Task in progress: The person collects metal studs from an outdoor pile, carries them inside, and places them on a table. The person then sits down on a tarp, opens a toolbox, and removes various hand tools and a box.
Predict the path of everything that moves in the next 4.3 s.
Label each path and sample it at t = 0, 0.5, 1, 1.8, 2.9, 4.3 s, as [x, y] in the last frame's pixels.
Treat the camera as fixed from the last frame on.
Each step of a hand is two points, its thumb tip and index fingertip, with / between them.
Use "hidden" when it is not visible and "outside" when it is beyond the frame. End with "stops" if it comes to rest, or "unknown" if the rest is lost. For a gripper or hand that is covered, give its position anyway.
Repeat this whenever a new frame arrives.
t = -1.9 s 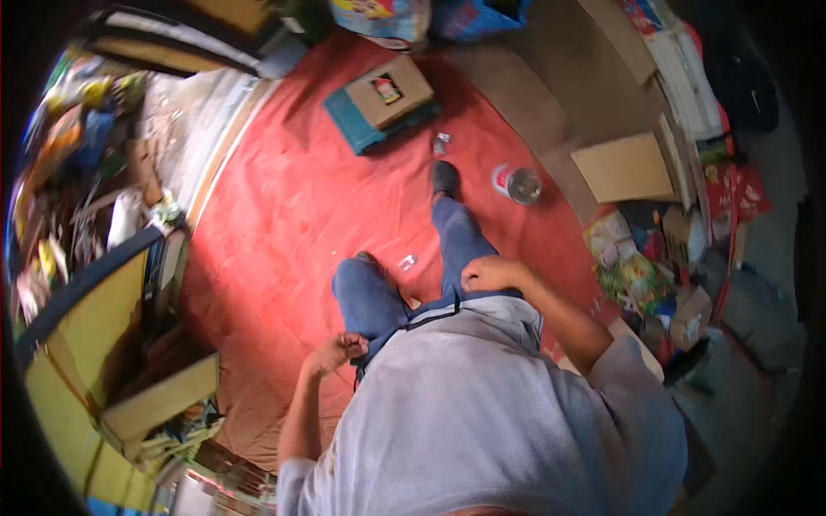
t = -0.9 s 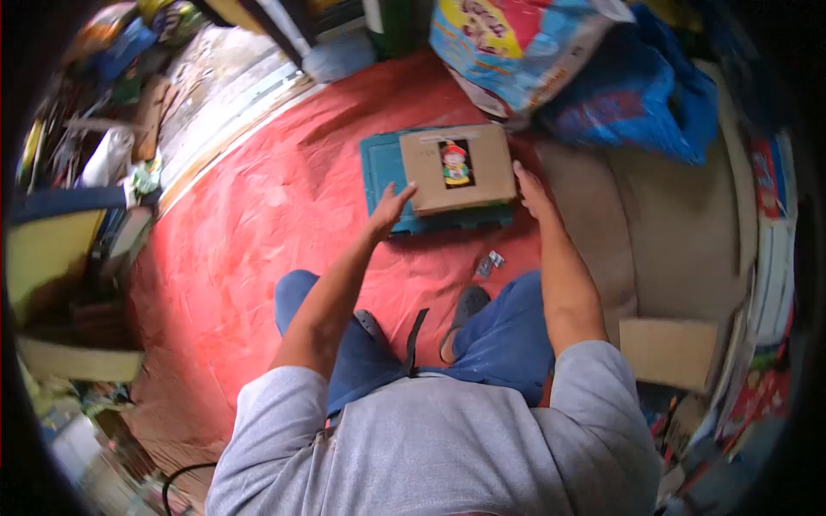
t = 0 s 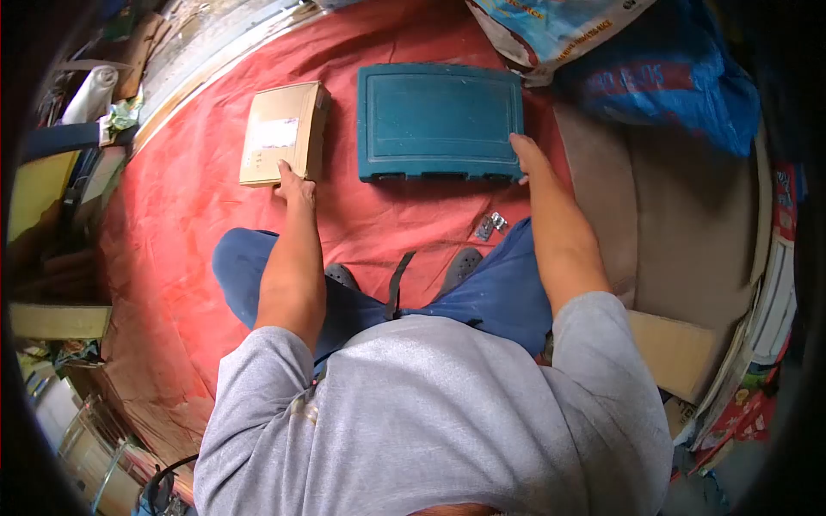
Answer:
wooden-handled claw hammer: hidden hidden hidden [432, 86] [432, 86] [363, 220]
left hand: [277, 162]/[285, 171] [349, 174]/[348, 181] [378, 168]/[384, 170] [352, 38]/[339, 31] [379, 219]/[378, 199] [370, 226]/[365, 219]
right hand: [513, 136]/[514, 146] [519, 161]/[499, 155] [527, 168]/[521, 179] [612, 83]/[576, 79] [489, 97]/[489, 95] [490, 105]/[492, 106]

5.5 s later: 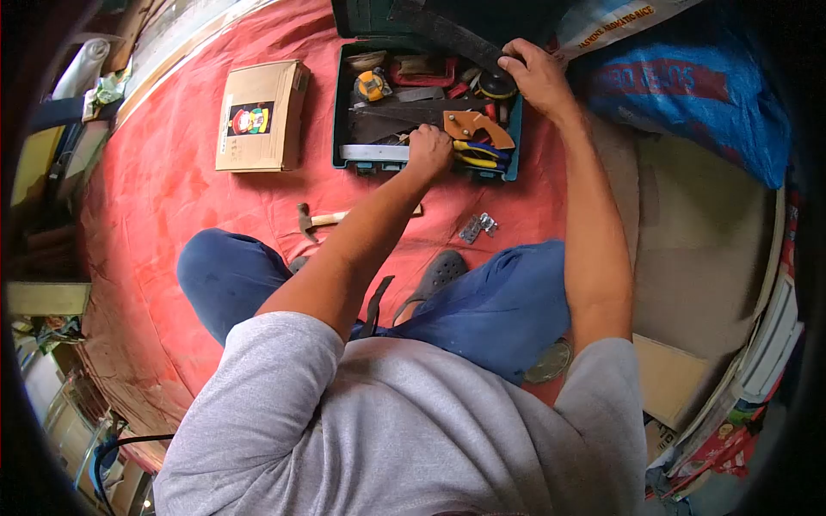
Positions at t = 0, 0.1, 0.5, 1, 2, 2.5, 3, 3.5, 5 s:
blue and yellow pliers: [472, 155] [473, 153] [467, 159] [372, 214] [371, 221] stops
large black carpenter's square: [452, 35] [453, 34] [463, 34] [432, 40] [400, 143] [393, 148] stops
yellow and black tape measure: [372, 85] [372, 85] [372, 85] [372, 85] [372, 85] [372, 81] [377, 72] [273, 154] hidden
left hand: [444, 146]/[438, 143] [442, 144]/[437, 140] [441, 167]/[435, 161] [342, 218]/[336, 212] [367, 198]/[358, 189] [367, 106]/[376, 70] [385, 83]/[389, 63] [237, 113]/[286, 116] unknown
right hand: [504, 59]/[509, 53] [511, 63]/[514, 58] [517, 63]/[519, 58] [481, 57]/[483, 50] [439, 137]/[442, 132] [482, 88]/[481, 91] [500, 98]/[497, 99] [431, 87]/[436, 78] unknown

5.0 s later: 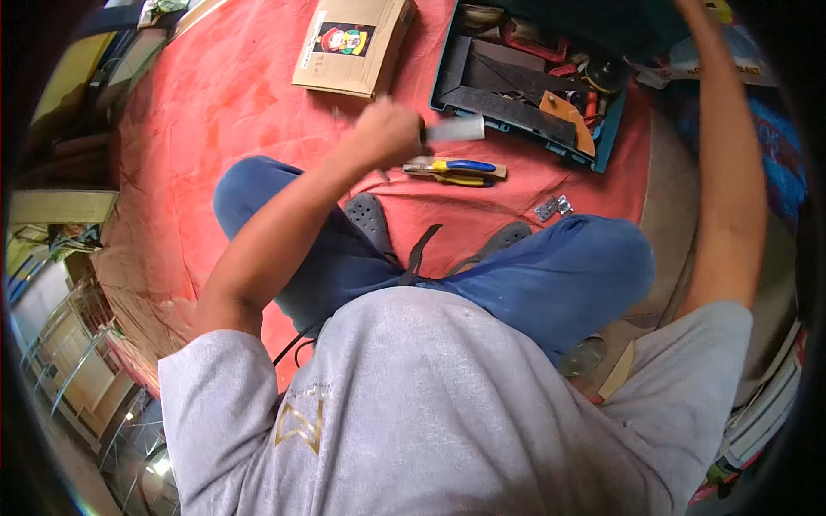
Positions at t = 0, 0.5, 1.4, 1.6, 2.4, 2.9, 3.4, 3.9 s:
cardboard box with cartoon sticker: [351, 41] [351, 41] [351, 41] [351, 41] [349, 17] outside [549, 70] [549, 70]

